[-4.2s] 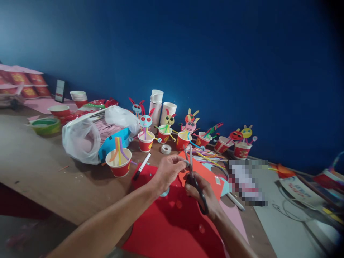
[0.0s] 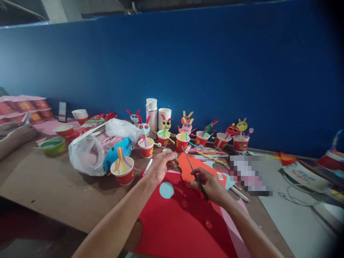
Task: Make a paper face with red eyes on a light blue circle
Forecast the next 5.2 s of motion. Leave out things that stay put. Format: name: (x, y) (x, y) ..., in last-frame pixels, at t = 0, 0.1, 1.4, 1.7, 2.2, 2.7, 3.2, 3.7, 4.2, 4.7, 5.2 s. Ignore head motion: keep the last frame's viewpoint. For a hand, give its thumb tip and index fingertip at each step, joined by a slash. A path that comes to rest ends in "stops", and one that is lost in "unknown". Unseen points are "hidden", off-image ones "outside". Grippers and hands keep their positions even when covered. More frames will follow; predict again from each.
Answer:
black-handled scissors: (196, 176) (196, 179) (174, 226) (171, 218) (166, 217) stops
small light blue paper circle: (175, 156) (174, 157) (165, 181) (164, 180) (167, 177) (181, 183) (177, 182) (180, 178) (178, 178) (179, 181) (183, 179)
small orange paper circle: hidden hidden hidden hidden hidden hidden (189, 185) (193, 189) (193, 189) (194, 197) (201, 204)
left hand: (177, 156)/(175, 156) (175, 157)/(174, 156) (167, 181)/(167, 180) (165, 179)/(165, 179) (169, 176)/(167, 177) (184, 183)/(180, 183) (179, 180)/(180, 179) (178, 175)/(183, 176) (176, 174)/(183, 174) (177, 178)/(183, 175) (180, 177)/(184, 172)
right hand: (191, 183)/(191, 176) (192, 184)/(192, 176) (190, 234)/(179, 221) (186, 232)/(176, 222) (181, 219)/(180, 220) (185, 183)/(184, 185) (193, 184)/(196, 190) (197, 188)/(200, 193) (196, 187)/(199, 194) (200, 196)/(199, 201) (206, 193)/(206, 200)

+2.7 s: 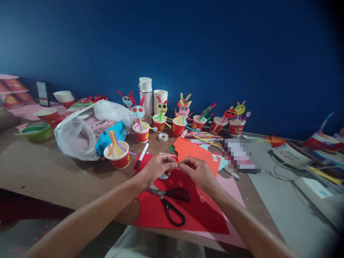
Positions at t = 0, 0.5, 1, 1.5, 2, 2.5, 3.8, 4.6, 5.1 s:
orange paper sheet: (197, 154) (197, 154) (197, 154) (197, 154) (197, 154) (197, 154) (197, 157) (192, 147) (185, 137)
small light blue paper circle: (177, 165) (173, 164) (176, 161) (174, 161) (175, 163) (179, 162) (206, 156) (231, 143) (210, 151)
small orange paper circle: hidden (185, 167) (189, 170) (188, 170) (189, 177) (195, 182) stops
left hand: (180, 165)/(176, 165) (175, 162)/(176, 161) (174, 158)/(178, 158) (172, 157)/(178, 157) (173, 161)/(179, 158) (176, 159)/(180, 155) (179, 159)/(181, 157) (182, 154)/(177, 154) (175, 146)/(169, 146)
right hand: (181, 165)/(180, 167) (189, 166)/(191, 171) (192, 169)/(195, 173) (192, 168)/(194, 174) (195, 176)/(194, 180) (200, 173)/(200, 179) (207, 156)/(211, 163) (231, 144)/(229, 147) (211, 152)/(211, 156)

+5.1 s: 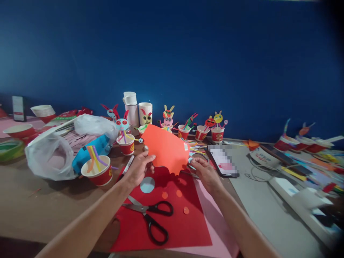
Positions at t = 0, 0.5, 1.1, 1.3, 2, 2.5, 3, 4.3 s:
orange paper sheet: (166, 148) (175, 147) (174, 145) (173, 140) (173, 141) (169, 143) (178, 148) (143, 126)
small light blue paper circle: (190, 160) (190, 161) (183, 167) (182, 167) (181, 168) (175, 167) (177, 170) (152, 154)
left hand: (157, 157)/(151, 158) (152, 152)/(160, 155) (175, 166)/(176, 173) (176, 167)/(177, 175) (181, 170)/(178, 177) (177, 166)/(173, 171) (178, 170)/(174, 177) (152, 154)/(150, 165)
right hand: (191, 161)/(192, 165) (191, 162)/(190, 165) (185, 167)/(185, 172) (184, 167)/(183, 172) (182, 168)/(184, 175) (187, 167)/(185, 174) (181, 171)/(177, 168) (189, 169)/(188, 170)

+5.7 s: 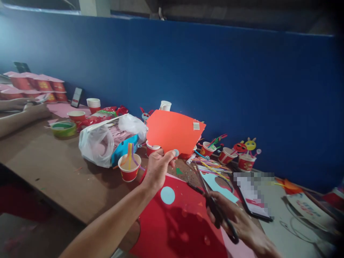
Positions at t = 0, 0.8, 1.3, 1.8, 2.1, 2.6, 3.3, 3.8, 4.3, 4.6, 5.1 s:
black-handled scissors: (210, 199) (202, 188) (202, 189) (202, 190) (202, 190) (202, 191) (202, 193) (203, 195) stops
orange paper sheet: (174, 132) (193, 150) (194, 153) (196, 154) (197, 154) (197, 154) (199, 155) (201, 154) stops
small light blue paper circle: (176, 153) (198, 173) (199, 175) (200, 176) (199, 176) (198, 177) (197, 178) stops
left hand: (176, 151)/(176, 158) (199, 171)/(196, 180) (198, 174)/(199, 183) (200, 174)/(199, 183) (199, 175)/(199, 182) (198, 174)/(197, 182) (197, 176)/(195, 182) (197, 175)/(193, 183) (198, 176)/(195, 182) stops
right hand: (216, 219)/(204, 199) (199, 202)/(193, 189) (200, 203)/(195, 187) (200, 205)/(195, 190) (199, 205)/(196, 192) (199, 206)/(196, 195) (199, 207)/(197, 199) (200, 209)/(196, 198) (200, 211)/(197, 199) stops

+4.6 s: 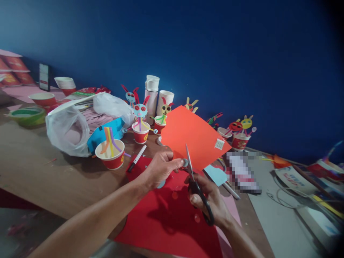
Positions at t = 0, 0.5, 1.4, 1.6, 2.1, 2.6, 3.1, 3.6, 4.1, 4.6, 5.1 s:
black-handled scissors: (193, 179) (193, 179) (193, 181) (194, 181) (195, 183) (196, 186) (200, 184) (194, 178) (195, 178) (192, 181) (200, 189)
orange paper sheet: (193, 136) (193, 138) (195, 141) (195, 141) (196, 142) (197, 143) (183, 130) (173, 117) (175, 120) (181, 128) (192, 140)
small light blue paper circle: (185, 163) (185, 163) (183, 163) (184, 164) (182, 165) (181, 169) (175, 155) (170, 143) (171, 144) (174, 150) (180, 161)
left hand: (187, 161)/(185, 167) (187, 161)/(185, 165) (186, 161)/(183, 165) (187, 162)/(183, 166) (185, 164)/(183, 167) (182, 167)/(181, 170) (177, 154)/(174, 157) (170, 143)/(167, 147) (172, 144)/(168, 148) (175, 149)/(171, 154) (183, 159)/(178, 163)
right hand: (189, 197)/(186, 184) (189, 198)/(186, 184) (191, 198)/(185, 186) (192, 198)/(185, 186) (193, 202)/(187, 188) (195, 203)/(190, 193) (196, 202)/(190, 183) (199, 190)/(191, 178) (203, 187)/(192, 172) (202, 190)/(192, 175) (202, 184)/(193, 174)

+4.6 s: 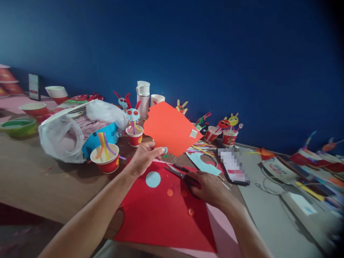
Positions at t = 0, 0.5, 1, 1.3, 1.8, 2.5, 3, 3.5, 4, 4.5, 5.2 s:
black-handled scissors: (183, 177) (186, 181) (186, 181) (186, 181) (186, 181) (186, 181) (186, 181) (181, 178) (184, 178) (194, 181) hidden
orange paper sheet: (170, 129) (180, 139) (188, 146) (192, 147) (200, 145) (195, 141) (176, 130) (180, 134) (179, 134) (169, 127) (176, 122)
small light blue paper circle: (165, 150) (170, 159) (179, 169) (182, 170) (187, 167) (179, 158) (164, 145) (166, 147) (165, 146) (157, 141) (164, 146)
left hand: (166, 149)/(163, 153) (173, 157)/(169, 161) (182, 167)/(172, 173) (186, 169)/(182, 175) (189, 168)/(183, 172) (181, 157)/(177, 164) (164, 145)/(162, 149) (166, 146)/(164, 151) (165, 145)/(162, 150) (158, 141)/(157, 145) (165, 145)/(163, 150)
right hand: (194, 186)/(185, 173) (192, 179)/(185, 171) (186, 168)/(187, 154) (186, 168)/(189, 155) (191, 165)/(192, 159) (191, 166)/(187, 159) (191, 184)/(186, 180) (193, 185)/(186, 175) (195, 185)/(189, 177) (211, 204)/(194, 181) (204, 192)/(188, 184)

